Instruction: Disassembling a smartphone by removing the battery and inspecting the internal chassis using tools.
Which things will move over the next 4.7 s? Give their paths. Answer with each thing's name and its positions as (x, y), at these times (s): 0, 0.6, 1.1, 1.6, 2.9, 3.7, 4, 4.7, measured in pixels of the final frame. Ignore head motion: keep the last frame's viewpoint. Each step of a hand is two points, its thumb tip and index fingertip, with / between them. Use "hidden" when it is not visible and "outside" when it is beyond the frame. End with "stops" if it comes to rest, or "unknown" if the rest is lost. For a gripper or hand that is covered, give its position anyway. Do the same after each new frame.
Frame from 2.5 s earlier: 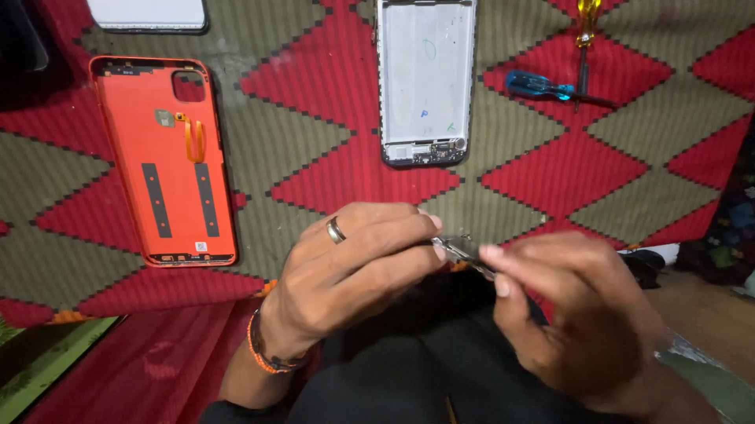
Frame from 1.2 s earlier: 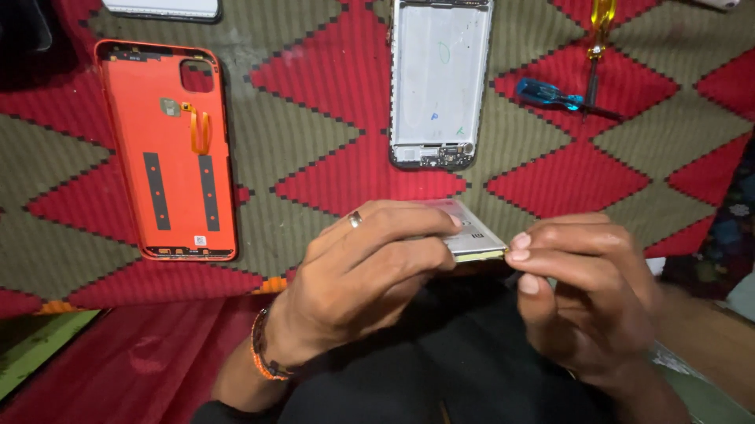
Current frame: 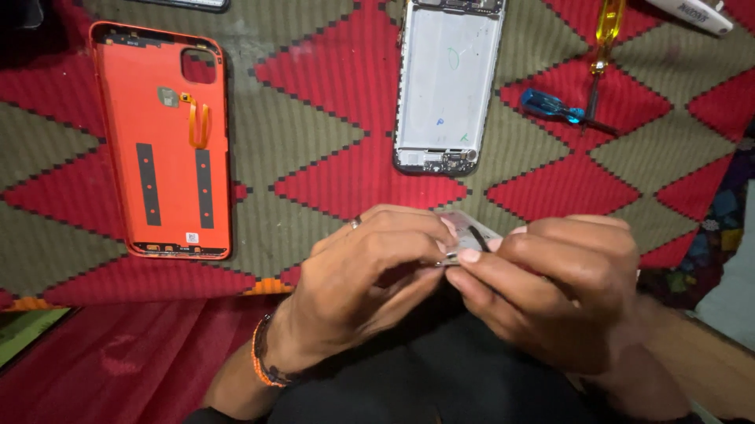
thin black tape strip: (478, 238) (472, 247) (528, 252) (595, 258) (579, 259) hidden hidden hidden
left hand: (446, 267)/(439, 254) (438, 271)/(438, 251) (450, 268)/(444, 261) (450, 264)/(447, 268) (451, 266)/(452, 268) (446, 268)/(442, 263) (444, 272)/(428, 258) (440, 273)/(427, 265)
right hand: (448, 266)/(471, 264) (460, 263)/(465, 270) (466, 274)/(467, 279) (561, 273)/(572, 273) (572, 286)/(578, 271) (482, 270)/(490, 267) (477, 268)/(481, 267) (470, 280)/(485, 279)

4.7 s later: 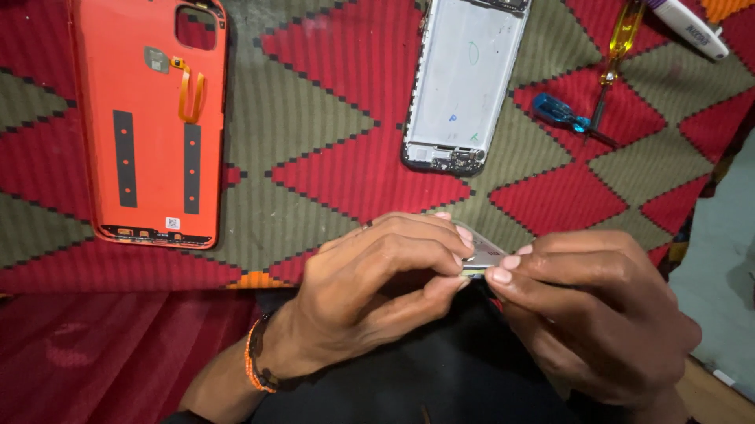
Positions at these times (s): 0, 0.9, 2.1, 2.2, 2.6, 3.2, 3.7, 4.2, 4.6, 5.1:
silver Mi phone battery: (477, 252) (477, 253) (475, 251) (476, 250) (477, 242) (476, 236) (472, 233) (471, 238) (471, 247) (467, 248)
left hand: (462, 276)/(450, 268) (455, 289)/(452, 280) (452, 285)/(455, 272) (454, 282)/(454, 268) (462, 270)/(454, 256) (457, 262)/(456, 246) (461, 257)/(453, 246) (452, 263)/(453, 254) (449, 279)/(455, 267) (439, 282)/(448, 271)
right hand: (483, 284)/(501, 283) (483, 291)/(491, 280) (512, 275)/(512, 280) (516, 270)/(515, 276) (521, 250)/(514, 259) (519, 249)/(511, 251) (512, 246)/(498, 248) (495, 258)/(492, 260) (505, 265)/(496, 273) (497, 266)/(493, 280)

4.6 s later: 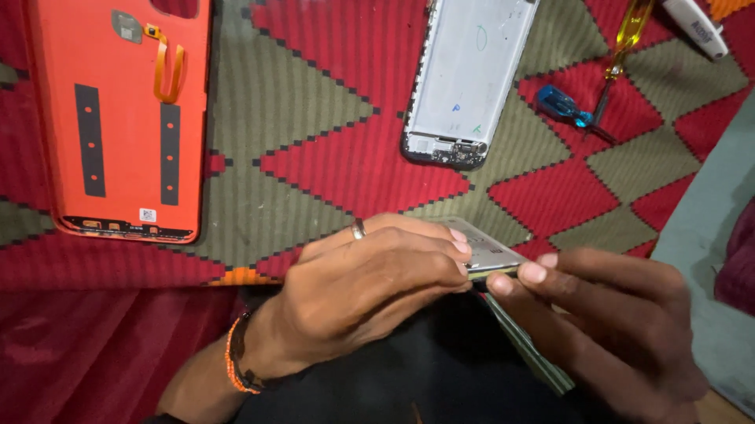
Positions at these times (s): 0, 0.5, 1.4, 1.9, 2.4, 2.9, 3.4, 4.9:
left hand: (457, 284)/(463, 272) (448, 288)/(457, 277) (441, 295)/(454, 283) (445, 297)/(456, 284) (445, 295)/(452, 281) (448, 294)/(454, 281) (456, 299)/(457, 286) (453, 300)/(458, 283)
right hand: (509, 268)/(502, 277) (501, 269)/(497, 283) (510, 270)/(504, 279) (515, 277)/(492, 279) (515, 310)/(504, 295) (503, 289)/(512, 288) (506, 293)/(518, 291) (525, 288)/(497, 291)

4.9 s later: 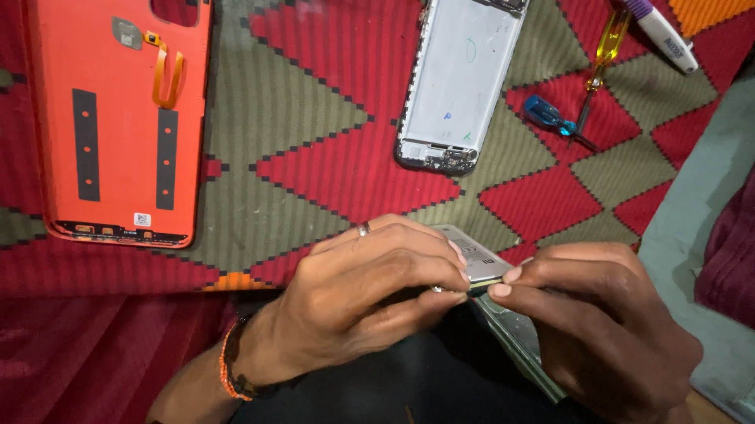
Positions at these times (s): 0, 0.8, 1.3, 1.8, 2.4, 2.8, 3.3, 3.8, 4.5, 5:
silver Mi phone battery: (471, 257) (472, 257) (485, 257) (490, 256) (467, 258) (496, 258) (481, 256) (496, 255) (493, 255) (483, 256)
thin black tape strip: (479, 291) hidden hidden (532, 267) (501, 286) (563, 293) (526, 285) (527, 285) (520, 282) hidden
left hand: (456, 299)/(460, 283) (459, 298)/(461, 289) (464, 297)/(466, 284) (472, 295)/(470, 284) (479, 291)/(472, 283) (477, 295)/(473, 286) (477, 302)/(510, 280) (490, 284)/(522, 285) (482, 288)/(519, 290) (476, 287)/(521, 291)
right hand: (523, 288)/(496, 291) (516, 292)/(508, 285) (567, 277)/(562, 274) (551, 273)/(526, 271) (499, 332)/(510, 293) (573, 312)/(586, 297) (513, 288)/(519, 287) (559, 283)/(539, 278) (557, 270)/(536, 279) (547, 273)/(530, 278)

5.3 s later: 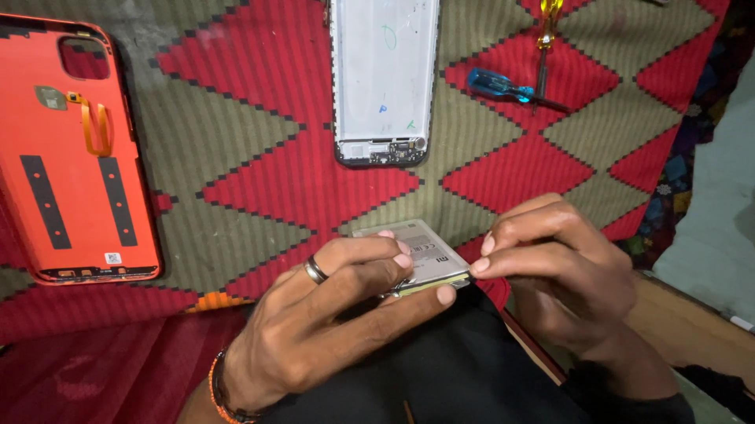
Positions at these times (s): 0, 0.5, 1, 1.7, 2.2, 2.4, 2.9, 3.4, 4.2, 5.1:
silver Mi phone battery: (419, 253) (419, 254) (420, 253) (421, 251) (419, 249) (412, 248) (409, 250) (378, 247) (355, 215) (361, 147)
left hand: (410, 290)/(444, 290) (408, 290)/(444, 289) (408, 288)/(444, 288) (410, 279)/(438, 283) (410, 272)/(435, 280) (412, 278)/(432, 280) (429, 283)/(405, 287) (368, 355)/(401, 291) (369, 274)/(376, 263) (387, 220)/(401, 210)
right hand: (495, 251)/(475, 264) (496, 259)/(474, 270) (483, 255)/(479, 262) (487, 278)/(474, 270) (480, 287)/(476, 271) (472, 286)/(478, 274) (483, 286)/(485, 272) (497, 277)/(494, 287) (498, 184)/(509, 171) (528, 129)/(537, 120)

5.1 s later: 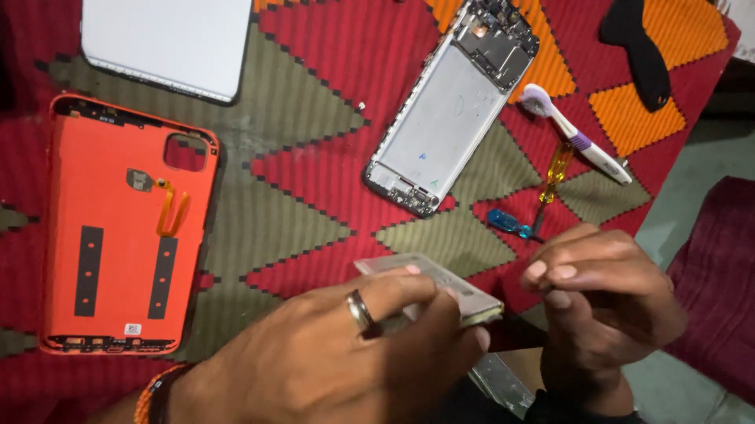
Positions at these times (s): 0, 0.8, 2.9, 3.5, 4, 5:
silver Mi phone battery: (436, 283) (427, 258) (425, 271) (418, 276) stops
left hand: (464, 362)/(464, 345) (445, 299)/(454, 303) (412, 334)/(428, 297) (403, 335)/(419, 313) (401, 328)/(418, 314) (408, 337)/(428, 318)
right hand: (555, 284)/(562, 278) (532, 317)/(557, 300) (499, 296)/(509, 301) (498, 324)/(504, 301) stops

